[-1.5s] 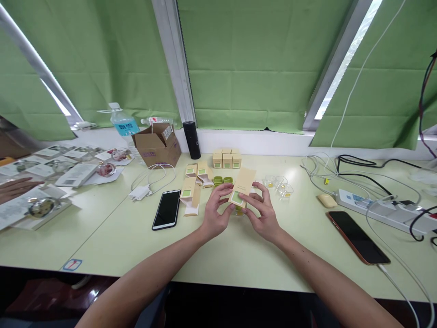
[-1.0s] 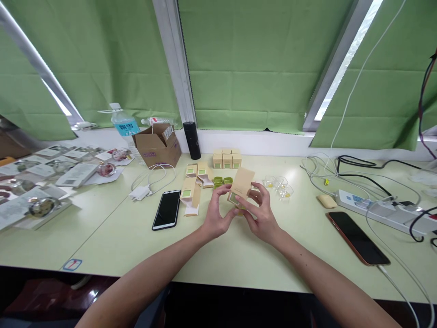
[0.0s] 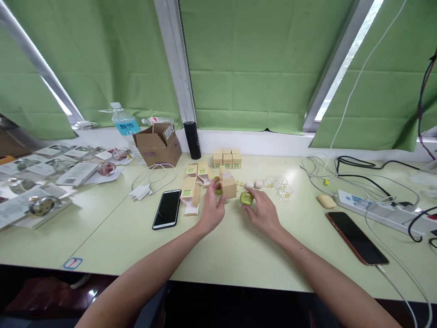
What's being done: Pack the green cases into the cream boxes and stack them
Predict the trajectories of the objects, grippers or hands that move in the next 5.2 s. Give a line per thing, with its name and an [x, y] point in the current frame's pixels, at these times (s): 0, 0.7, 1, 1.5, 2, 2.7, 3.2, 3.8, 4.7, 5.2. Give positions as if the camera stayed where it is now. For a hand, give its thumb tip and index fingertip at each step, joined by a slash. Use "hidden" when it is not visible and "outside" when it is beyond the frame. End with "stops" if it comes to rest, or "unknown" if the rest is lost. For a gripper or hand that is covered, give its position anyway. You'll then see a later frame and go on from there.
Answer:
cream cardboard box: [227, 186] [234, 202] [236, 203] [237, 203] [239, 204] stops
green case with clear cover: [246, 199] [256, 190] [254, 191] [256, 190] [255, 191] [250, 196] [244, 199] [245, 199] [241, 204] [239, 205]
left hand: [225, 195]/[219, 180] [228, 210]/[228, 187] [232, 212]/[229, 188] [237, 209]/[229, 190] [236, 207]/[241, 198] [232, 202]/[236, 194] [231, 204]/[239, 191] [232, 205]/[239, 191] [232, 203]/[238, 190] [232, 198]/[236, 190]
right hand: [245, 205]/[245, 190] [254, 192]/[263, 182] [253, 192]/[262, 182] [254, 192]/[263, 182] [254, 200]/[263, 188] [247, 205]/[256, 191] [244, 207]/[243, 199] [252, 199]/[247, 199] [249, 199]/[243, 195] [249, 199]/[245, 201]

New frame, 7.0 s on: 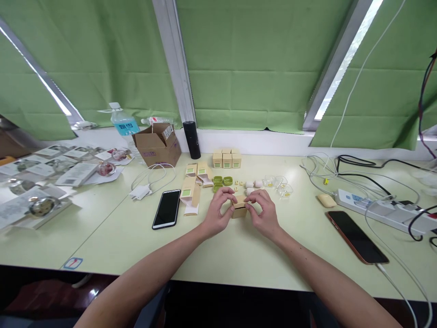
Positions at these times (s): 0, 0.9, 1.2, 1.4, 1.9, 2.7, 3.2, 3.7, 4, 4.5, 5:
cream cardboard box: [240, 207] [239, 207] [239, 207] [238, 207] [238, 204] [238, 201] [247, 176] [250, 162] [249, 160] [247, 158] [244, 156]
left hand: [233, 206]/[236, 205] [231, 208]/[234, 209] [228, 207]/[234, 210] [228, 207]/[235, 211] [224, 205]/[231, 198] [224, 201]/[227, 202] [223, 202]/[225, 200] [224, 203]/[228, 203] [227, 204]/[229, 204] [227, 205]/[230, 205] [228, 209]/[234, 209]
right hand: [248, 204]/[246, 204] [250, 206]/[245, 208] [251, 207]/[245, 209] [249, 209]/[244, 212] [247, 206]/[246, 205] [239, 212]/[242, 192] [249, 183]/[253, 167] [254, 163]/[255, 155] [253, 165]/[252, 163] unknown

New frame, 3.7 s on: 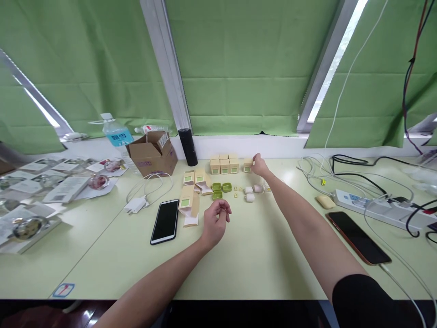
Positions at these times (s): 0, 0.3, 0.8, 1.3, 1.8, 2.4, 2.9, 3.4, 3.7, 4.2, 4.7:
left hand: [225, 211]/[228, 211] [227, 212]/[230, 211] [227, 212]/[231, 213] [229, 217]/[235, 216] [217, 198]/[221, 189] [225, 206]/[224, 198] [219, 197]/[219, 199] [225, 200]/[216, 191] [224, 202]/[219, 191] stops

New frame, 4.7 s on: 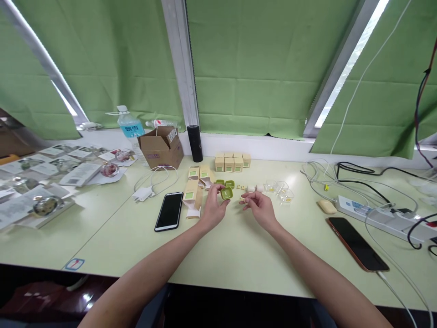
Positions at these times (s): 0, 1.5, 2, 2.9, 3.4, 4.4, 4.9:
green case: [226, 193] [235, 200] [237, 204] [237, 202] [238, 200] stops
left hand: [227, 199]/[225, 189] [233, 206]/[235, 195] [238, 210]/[239, 199] [236, 206]/[240, 195] [239, 208]/[238, 192] [235, 201]/[234, 204] [231, 197]/[230, 200]
right hand: [244, 194]/[244, 200] [244, 203]/[241, 200] stops

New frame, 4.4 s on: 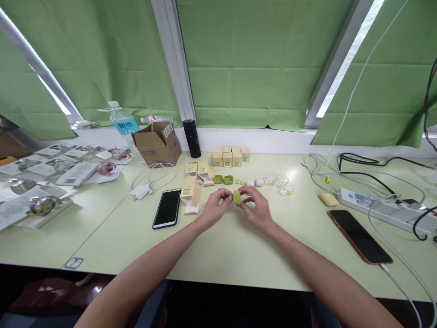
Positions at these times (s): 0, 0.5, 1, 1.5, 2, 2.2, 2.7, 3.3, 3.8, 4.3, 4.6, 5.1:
green case: [237, 197] [238, 195] [238, 196] [236, 196] [236, 196] [236, 197] [236, 196] [236, 195] [236, 196] [227, 187] stops
left hand: [234, 196]/[233, 200] [229, 192]/[229, 196] [235, 204]/[234, 188] [236, 203]/[236, 191] [235, 203]/[236, 190] [235, 202]/[235, 190] [235, 201]/[235, 189] [235, 201]/[235, 189] [235, 201]/[235, 189] [230, 194]/[223, 183] stops
right hand: [240, 202]/[238, 191] [241, 200]/[241, 189] [241, 202]/[237, 190] [242, 202]/[234, 198] [242, 203]/[233, 196] [242, 202]/[232, 196] [242, 201]/[233, 196] [243, 202]/[232, 197] [243, 202]/[234, 194] [253, 191]/[252, 181] [254, 193]/[249, 185] [250, 190]/[250, 186]

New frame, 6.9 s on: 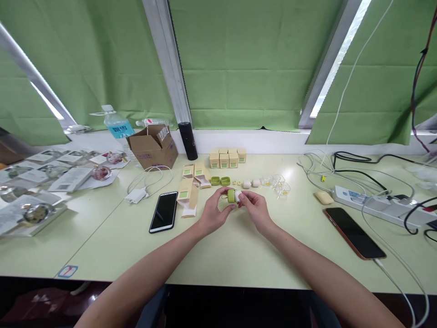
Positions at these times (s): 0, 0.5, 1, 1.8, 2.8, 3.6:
right hand: [238, 193]/[235, 196] [236, 197]/[234, 195] [237, 204]/[231, 194] [239, 204]/[230, 193] [237, 203]/[238, 188] [234, 200]/[232, 201]

